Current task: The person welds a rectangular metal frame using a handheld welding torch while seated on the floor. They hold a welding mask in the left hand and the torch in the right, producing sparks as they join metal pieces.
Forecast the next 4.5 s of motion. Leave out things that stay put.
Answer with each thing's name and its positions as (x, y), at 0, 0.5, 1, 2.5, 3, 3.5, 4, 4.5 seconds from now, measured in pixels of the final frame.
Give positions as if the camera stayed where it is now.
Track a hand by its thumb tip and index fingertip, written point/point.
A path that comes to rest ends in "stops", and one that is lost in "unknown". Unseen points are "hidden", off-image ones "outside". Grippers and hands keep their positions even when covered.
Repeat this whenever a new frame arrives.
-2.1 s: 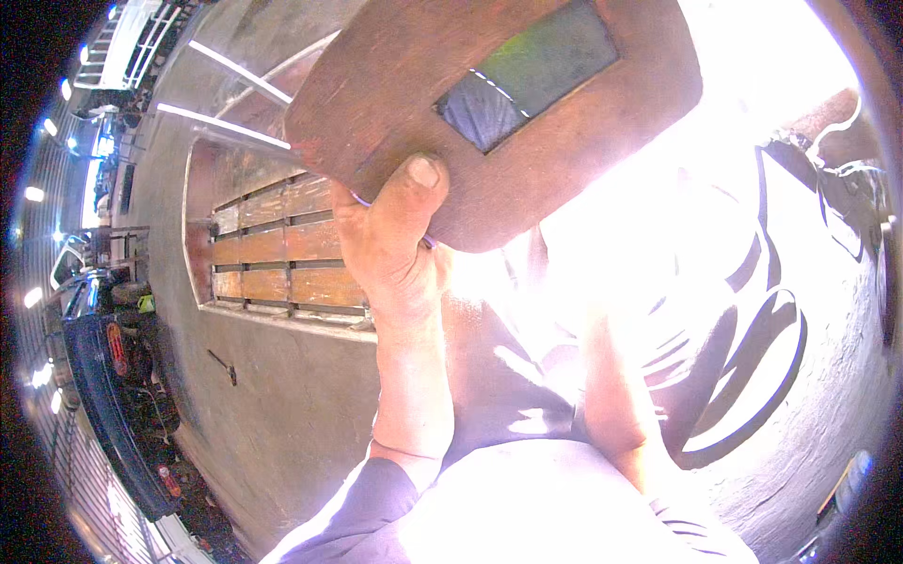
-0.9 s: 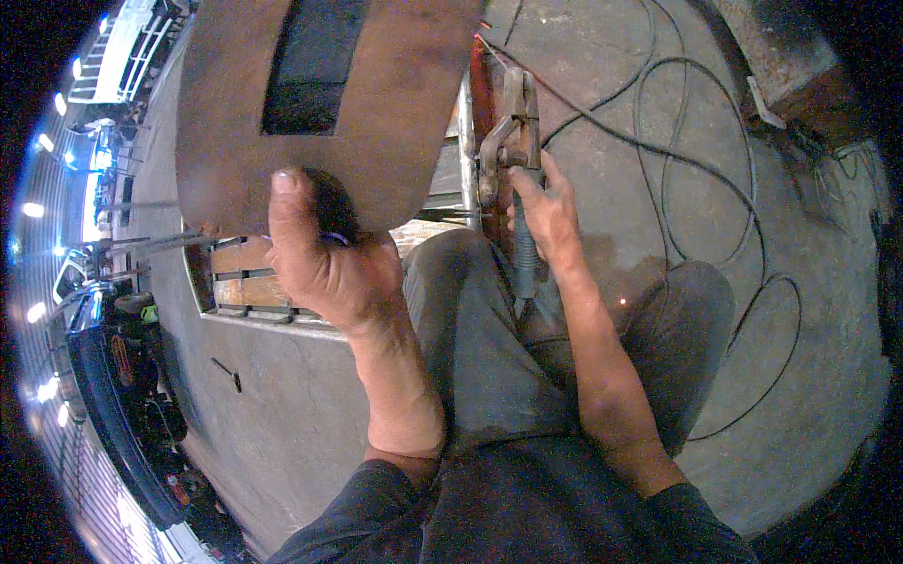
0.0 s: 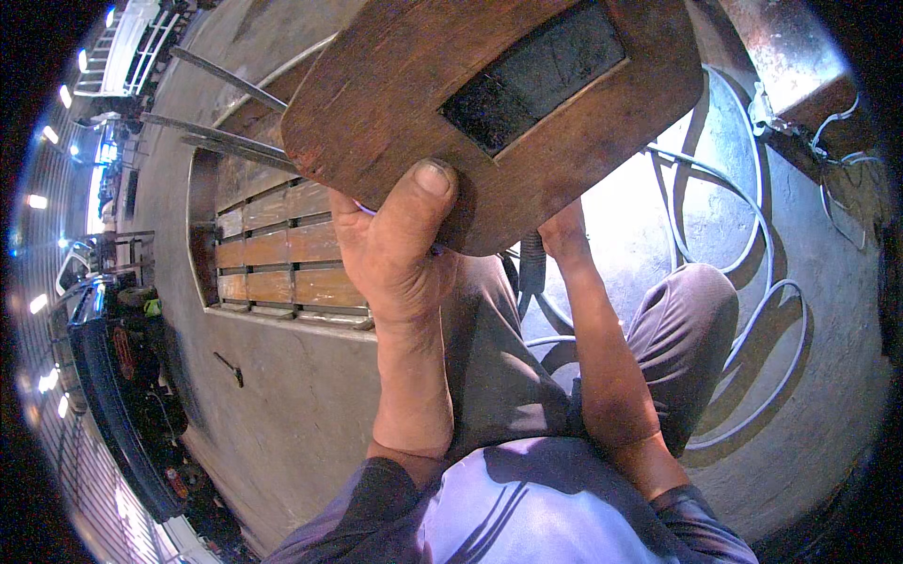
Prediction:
brown handheld welding shield: (498, 102) (496, 100) (386, 82) (310, 72) (536, 88) (521, 95) (520, 93) (427, 69)
welding electrode holder with ribbed grip: (532, 259) (531, 259) (553, 231) (548, 181) (549, 261) (543, 263) (544, 261) (550, 206)
bunch of thin welding rods: (247, 138) (245, 140) hidden (146, 258) (234, 116) (228, 141) (234, 131) hidden
left hand: (426, 174)/(364, 99) (425, 163)/(373, 107) (346, 162)/(336, 139) (271, 185)/(283, 134) (419, 157)/(390, 103) (430, 165)/(384, 107) (456, 174)/(382, 102) (324, 167)/(338, 120)
right hand: (528, 179)/(525, 168) (527, 184)/(525, 176) (547, 187)/(543, 191) (541, 166)/(548, 152) (537, 187)/(538, 178) (533, 182)/(534, 168) (533, 182)/(531, 167) (544, 182)/(540, 169)

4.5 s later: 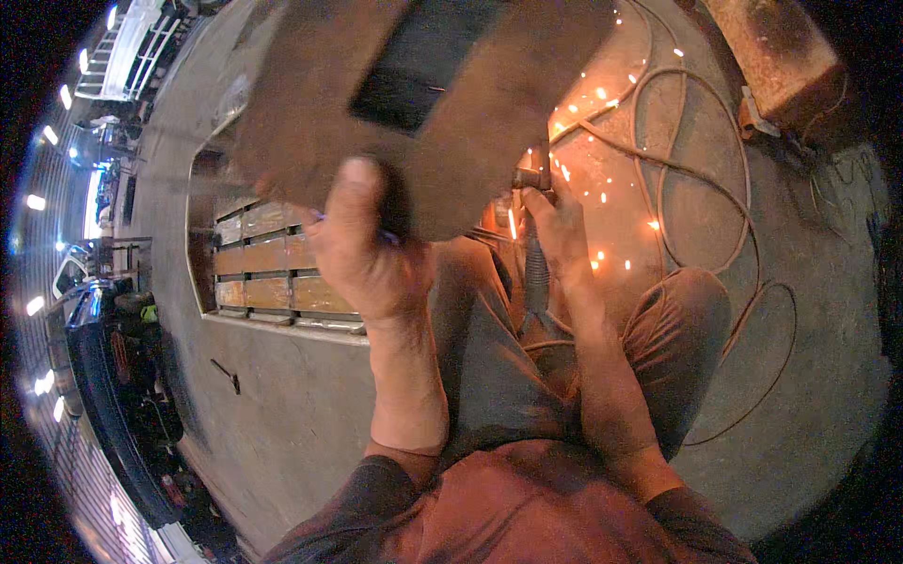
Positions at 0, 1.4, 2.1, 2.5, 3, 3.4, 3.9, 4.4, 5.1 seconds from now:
brown handheld welding shield: (416, 92) (461, 100) (534, 111) (526, 110) (376, 74) (342, 75) (358, 64) (538, 101) (506, 84)
welding electrode holder with ribbed grip: (533, 211) (523, 244) (527, 262) (525, 261) (535, 181) (525, 182) (521, 179) hidden hidden
bunch of thin welding rods: hidden (214, 175) (280, 124) (274, 127) (196, 198) (184, 217) (186, 214) (282, 108) (286, 130)
left hand: (330, 174)/(341, 134) (364, 185)/(367, 147) (479, 181)/(407, 115) (474, 185)/(398, 113) (318, 173)/(334, 134) (279, 177)/(292, 137) (296, 171)/(316, 133) (472, 169)/(403, 106) (451, 174)/(392, 114)
right hand: (528, 189)/(524, 177) (512, 174)/(516, 159) (514, 183)/(516, 165) (515, 179)/(510, 165) (531, 171)/(534, 156) (517, 170)/(519, 159) (512, 164)/(513, 156) (517, 169)/(512, 159) (512, 177)/(512, 162)

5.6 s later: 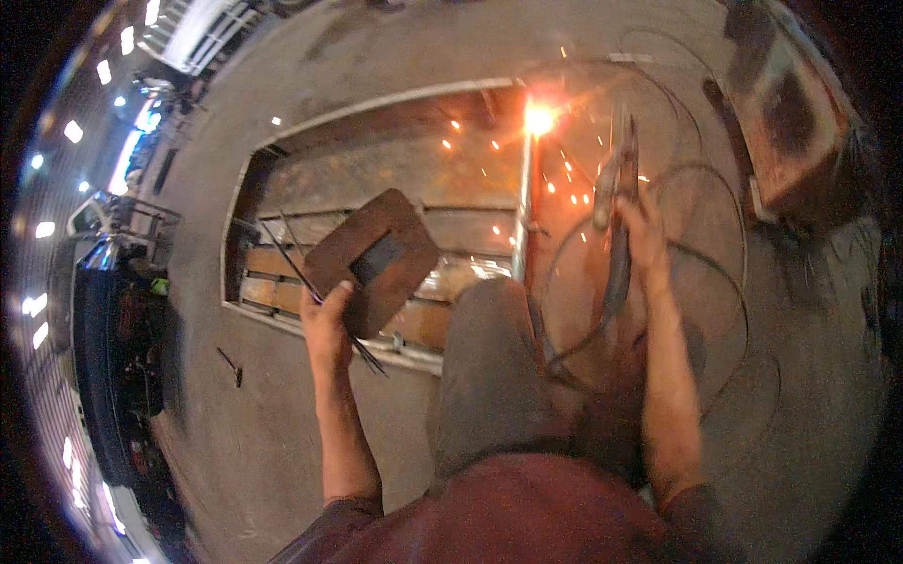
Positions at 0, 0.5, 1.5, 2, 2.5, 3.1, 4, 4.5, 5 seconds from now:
brown handheld welding shield: (372, 261) (417, 261) (494, 156) (507, 166) (508, 174) (472, 194) (440, 284) (441, 280) (440, 277)
welding electrode holder with ribbed grip: (621, 219) (651, 222) (661, 226) (660, 225) (661, 222) (659, 225) (640, 238) (643, 242) (653, 238)
bunch of thin welding rods: (308, 285) (348, 271) (445, 135) (468, 139) (475, 145) (432, 169) (424, 256) (428, 245) (417, 237)
left hand: (348, 281)/(338, 261) (390, 276)/(378, 251) (481, 154)/(469, 131) (492, 166)/(483, 142) (494, 174)/(488, 148) (456, 192)/(449, 170) (434, 282)/(422, 263) stops
right hand: (623, 199)/(617, 198) (656, 201)/(649, 202) (665, 206)/(659, 201) (663, 211)/(655, 198) (658, 212)/(655, 197) (662, 208)/(659, 198) (639, 218)/(635, 213) (658, 215)/(633, 202) (686, 213)/(653, 204)

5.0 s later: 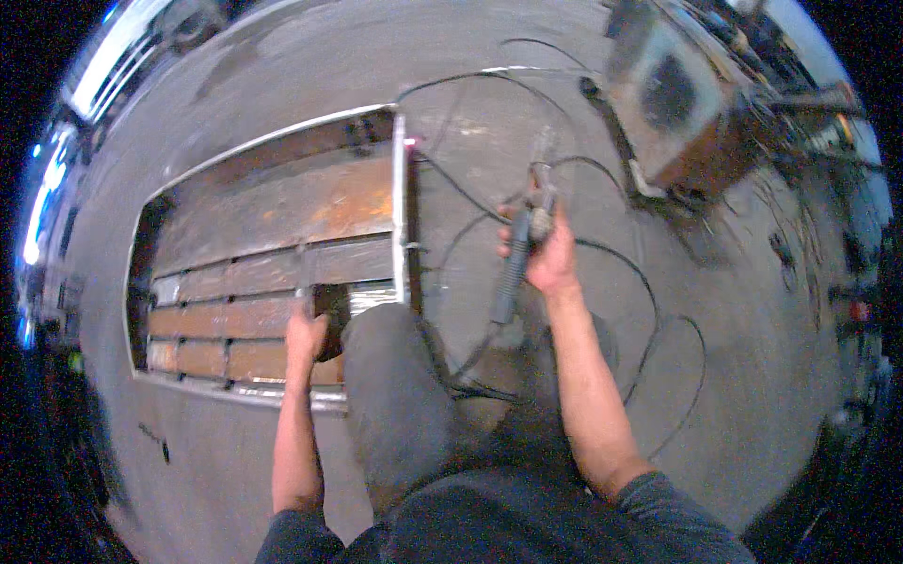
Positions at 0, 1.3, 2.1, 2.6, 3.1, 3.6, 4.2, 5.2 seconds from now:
brown handheld welding shield: (330, 317) (331, 316) (316, 333) (233, 513) outside (230, 528) outside hidden
welding electrode holder with ribbed grip: (525, 233) (509, 243) (531, 295) (669, 316) hidden hidden (768, 98) hidden
bunch of thin welding rods: (302, 282) (306, 296) (290, 314) (202, 498) (205, 553) (178, 522) hidden hidden
left hand: (321, 318)/(307, 303) (319, 315)/(308, 307) (308, 328)/(295, 314) (216, 507)/(207, 488) outside/(218, 542) (204, 528)/(195, 499) unknown
right hand: (554, 201)/(519, 201) (520, 211)/(510, 213) (519, 297)/(514, 300) (644, 327)/(656, 306) unknown

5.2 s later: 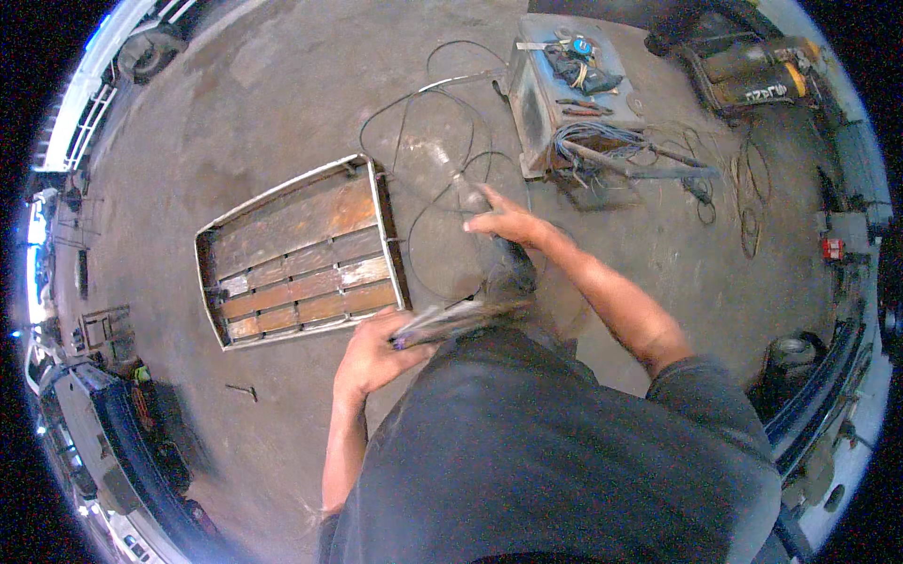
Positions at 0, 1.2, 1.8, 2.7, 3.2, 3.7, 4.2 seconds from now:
brown handheld welding shield: (463, 319) (524, 414) (571, 378) (652, 329) (650, 336) (654, 330) (646, 329)
welding electrode holder with ribbed grip: (483, 223) (387, 331) (475, 317) (576, 251) (582, 252) (591, 246) (587, 246)
bunch of thin welding rods: (430, 320) (345, 361) (457, 202) (607, 112) (613, 101) (620, 89) (627, 77)
left hand: (425, 349)/(424, 326) (345, 366)/(349, 346) (454, 224)/(453, 215) (593, 120)/(589, 118) (624, 126)/(620, 123) (632, 125)/(627, 123) (630, 82)/(623, 79)
right hand: (468, 230)/(478, 190) (402, 376)/(403, 319) (496, 352)/(488, 307) (596, 281)/(579, 254) (596, 276)/(584, 255) (607, 268)/(591, 251) (601, 271)/(591, 252)

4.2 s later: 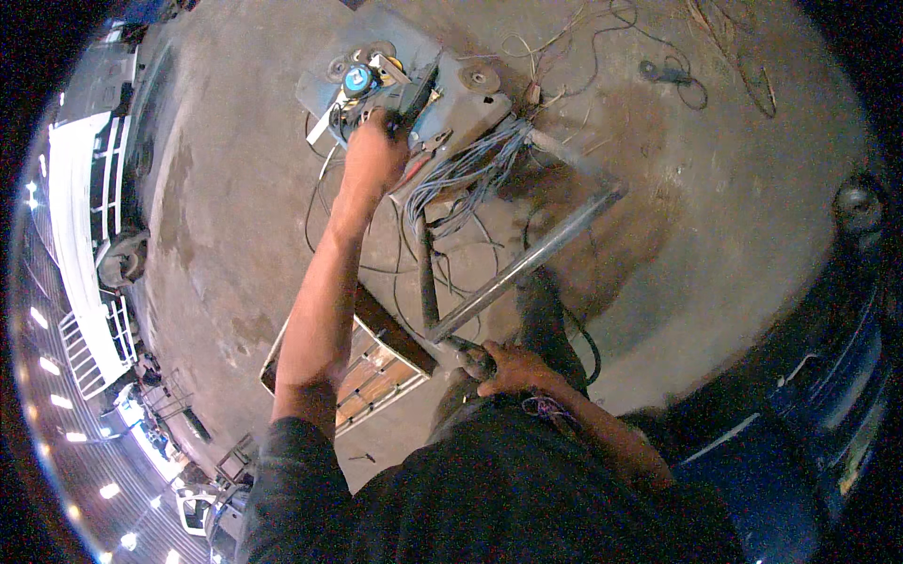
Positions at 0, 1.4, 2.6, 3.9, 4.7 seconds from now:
brown handheld welding shield: (564, 420) (557, 482) (816, 424) (821, 85) hidden
welding electrode holder with ribbed grip: (473, 358) (442, 412) (833, 308) outside outside
bunch of thin welding rods: (392, 124) (355, 435) (470, 280) (493, 281) (512, 300)
left hand: (398, 132)/(393, 128) (351, 438)/(356, 431) (485, 266)/(485, 259) (498, 269)/(498, 276) (526, 290)/(520, 278)
right hand: (485, 392)/(490, 347) (458, 450)/(452, 393) (854, 337)/(831, 257) unknown

